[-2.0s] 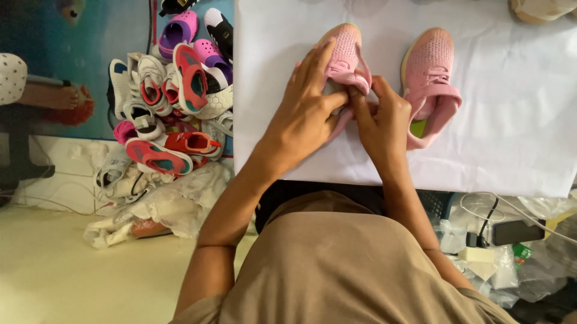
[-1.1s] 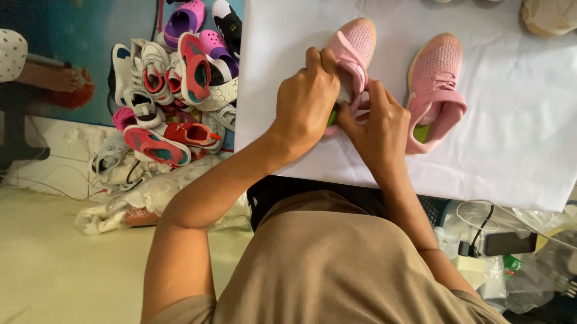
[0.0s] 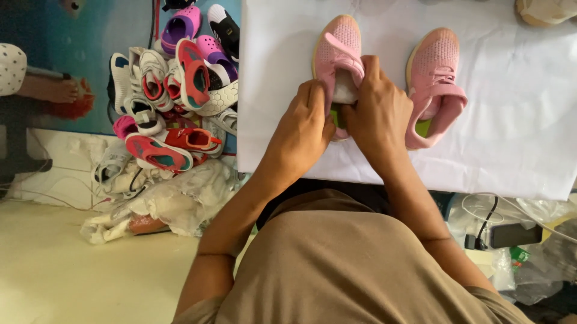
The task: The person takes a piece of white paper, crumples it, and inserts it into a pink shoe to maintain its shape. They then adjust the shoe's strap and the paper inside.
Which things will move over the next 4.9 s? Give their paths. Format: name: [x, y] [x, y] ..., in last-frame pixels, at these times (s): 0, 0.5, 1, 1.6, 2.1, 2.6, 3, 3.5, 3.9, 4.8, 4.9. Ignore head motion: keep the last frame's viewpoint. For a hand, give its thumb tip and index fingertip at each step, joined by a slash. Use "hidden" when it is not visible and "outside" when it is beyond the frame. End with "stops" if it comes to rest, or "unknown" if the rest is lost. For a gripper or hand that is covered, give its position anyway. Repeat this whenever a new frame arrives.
pink knit sneaker with strap: [339, 74] [344, 68] [342, 70] [343, 66] [341, 70] [352, 77] [354, 69] [355, 71] stops
crumpled white paper: [344, 89] [350, 84] [347, 87] [347, 87] [345, 87] [358, 90] stops
left hand: [328, 124]/[326, 88] [339, 109]/[349, 83] [323, 123]/[347, 91] [335, 102]/[326, 73] [328, 102]/[323, 61] [337, 101]/[326, 86] [337, 100]/[330, 90] [340, 101]/[333, 98] [337, 106]/[333, 95] stops
right hand: [354, 106]/[364, 67] [358, 89]/[365, 68] [364, 88]/[360, 66] [361, 82]/[360, 62] [358, 101]/[357, 72] [354, 114]/[358, 111] [350, 110]/[344, 82] [350, 112]/[346, 93] [348, 106]/[342, 88] [366, 104]/[363, 102] [363, 111]/[363, 109]

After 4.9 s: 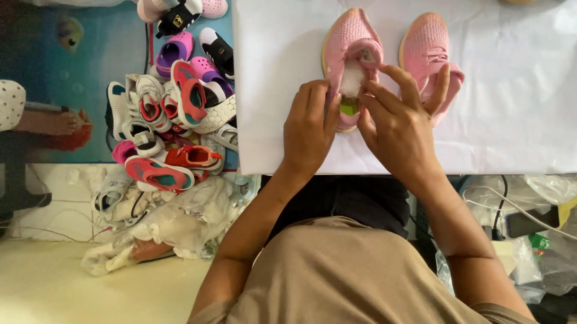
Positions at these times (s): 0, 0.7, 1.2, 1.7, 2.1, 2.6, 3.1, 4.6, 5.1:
pink knit sneaker with strap: [352, 65] [354, 60] [353, 54] [353, 53] [347, 53] [345, 57] [344, 55] [334, 56] [340, 47]
crumpled white paper: [352, 80] [352, 80] [359, 67] [361, 67] [356, 66] [356, 66] [349, 67] [341, 72] [342, 59]
left hand: [339, 100]/[331, 87] [341, 94]/[333, 79] [341, 93]/[334, 77] [343, 95]/[336, 77] [345, 100]/[337, 86] [349, 98]/[338, 56] [352, 96]/[367, 69] [324, 128]/[333, 126] [317, 109]/[328, 96]
right hand: [361, 102]/[360, 99] [359, 98]/[391, 41] [355, 78]/[381, 40] [368, 86]/[381, 34] [370, 79]/[369, 50] [369, 80]/[375, 62] [368, 73]/[369, 59] [359, 85]/[361, 64] [354, 74]/[360, 63]

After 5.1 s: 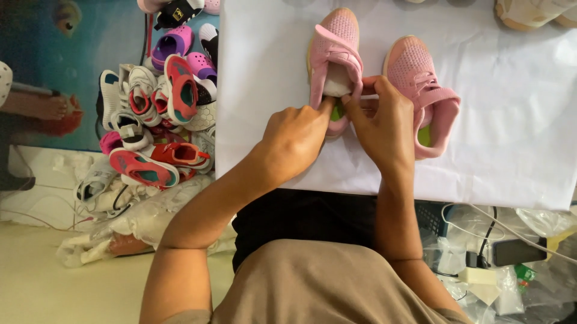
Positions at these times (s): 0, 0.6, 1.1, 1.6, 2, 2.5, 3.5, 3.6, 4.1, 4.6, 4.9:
pink knit sneaker with strap: [335, 70] [333, 71] [336, 70] [334, 70] [336, 69] [351, 66] [336, 71] [335, 72] [351, 80] stops
left hand: [309, 128]/[321, 116] [306, 138]/[328, 92] [321, 125]/[326, 89] [315, 119]/[320, 110] [321, 115]/[325, 113] [343, 80]/[350, 53] [333, 103]/[342, 94] [328, 102]/[312, 87] [329, 110]/[322, 99] [330, 110]/[324, 102] [332, 105]/[323, 98]
right hand: [346, 98]/[354, 88] [344, 95]/[356, 82] [344, 99]/[358, 84] [343, 98]/[358, 85] [347, 97]/[359, 86] [351, 93]/[367, 76] [348, 82]/[355, 86] [349, 83]/[372, 75] [345, 103]/[340, 92] [354, 114]/[341, 92] [361, 117]/[337, 90]

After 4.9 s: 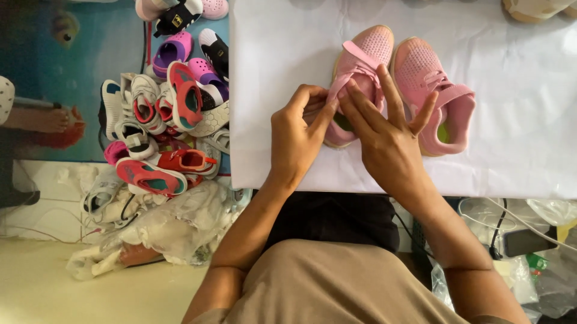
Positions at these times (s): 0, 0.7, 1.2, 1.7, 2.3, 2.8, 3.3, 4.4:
left hand: [338, 105]/[329, 98] [339, 114]/[339, 76] [343, 128]/[336, 67] [344, 114]/[352, 75] [348, 106]/[359, 75] [335, 112]/[347, 64] [339, 109]/[343, 75] [356, 113]/[339, 55]
right hand: [368, 115]/[342, 90] [374, 106]/[376, 90] [376, 91]/[376, 82] [370, 116]/[408, 84] [361, 120]/[393, 88] [366, 117]/[384, 86] [361, 123]/[381, 84] [367, 112]/[374, 71]

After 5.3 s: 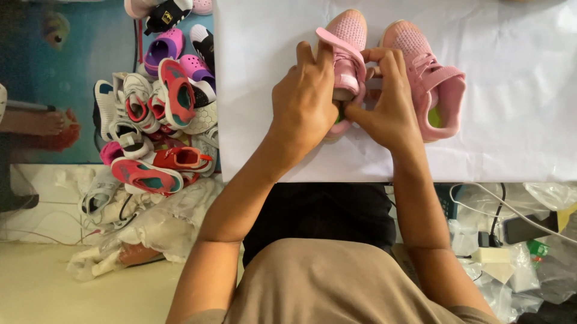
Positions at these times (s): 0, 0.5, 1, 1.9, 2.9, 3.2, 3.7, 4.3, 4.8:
crumpled white paper: [342, 95] [343, 96] [343, 96] [351, 96] [346, 98] [347, 99] [353, 98] [345, 95] [341, 101]
left hand: [324, 99]/[323, 43] [327, 103]/[323, 56] [324, 101]/[323, 81] [332, 108]/[330, 77] [328, 92]/[315, 87] [323, 97]/[316, 100] [346, 90]/[320, 100] [347, 103]/[321, 100] [330, 112]/[316, 103]

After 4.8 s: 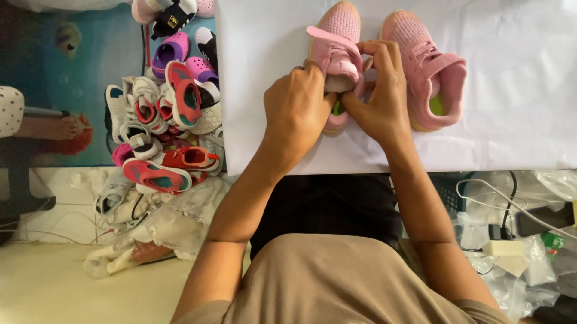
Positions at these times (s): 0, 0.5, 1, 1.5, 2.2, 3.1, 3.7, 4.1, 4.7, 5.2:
pink knit sneaker with strap: [338, 65] [337, 68] [339, 70] [340, 59] [336, 52] [339, 50] [338, 50] [335, 49] [335, 52] [332, 54]
left hand: [327, 97]/[313, 88] [325, 101]/[313, 100] [333, 112]/[310, 110] [328, 83]/[347, 69] [325, 105]/[316, 54] [337, 98]/[323, 56] [336, 101]/[321, 57] stops
right hand: [352, 93]/[354, 50] [349, 100]/[355, 52] [336, 96]/[356, 54] [336, 102]/[355, 53] [336, 77]/[363, 21] [357, 83]/[354, 28] [355, 102]/[350, 26] [359, 82]/[353, 25] [335, 88]/[350, 26] [342, 82]/[351, 26]

